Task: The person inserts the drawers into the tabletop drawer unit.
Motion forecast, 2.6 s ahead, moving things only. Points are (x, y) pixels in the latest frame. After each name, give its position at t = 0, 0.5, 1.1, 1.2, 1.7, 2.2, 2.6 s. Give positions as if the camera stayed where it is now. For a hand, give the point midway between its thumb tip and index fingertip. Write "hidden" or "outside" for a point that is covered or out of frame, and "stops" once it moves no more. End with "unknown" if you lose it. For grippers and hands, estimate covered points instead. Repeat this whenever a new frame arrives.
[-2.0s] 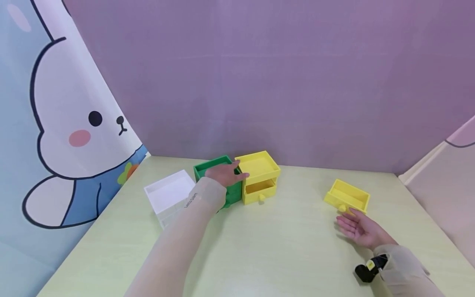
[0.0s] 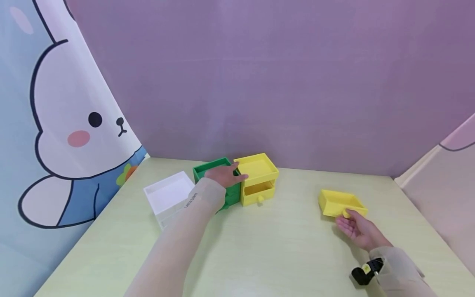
yellow plastic drawer with knob: (342, 204) (330, 208) (322, 207) (319, 208) (304, 209) (296, 206) (285, 203)
right hand: (342, 212) (335, 216) (327, 219) (325, 220) (310, 221) (301, 219) (291, 216)

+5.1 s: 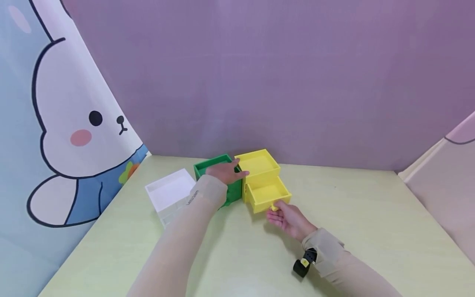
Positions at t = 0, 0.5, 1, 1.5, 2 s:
right hand: (271, 207) (273, 205) (274, 204) (274, 203) (273, 197)

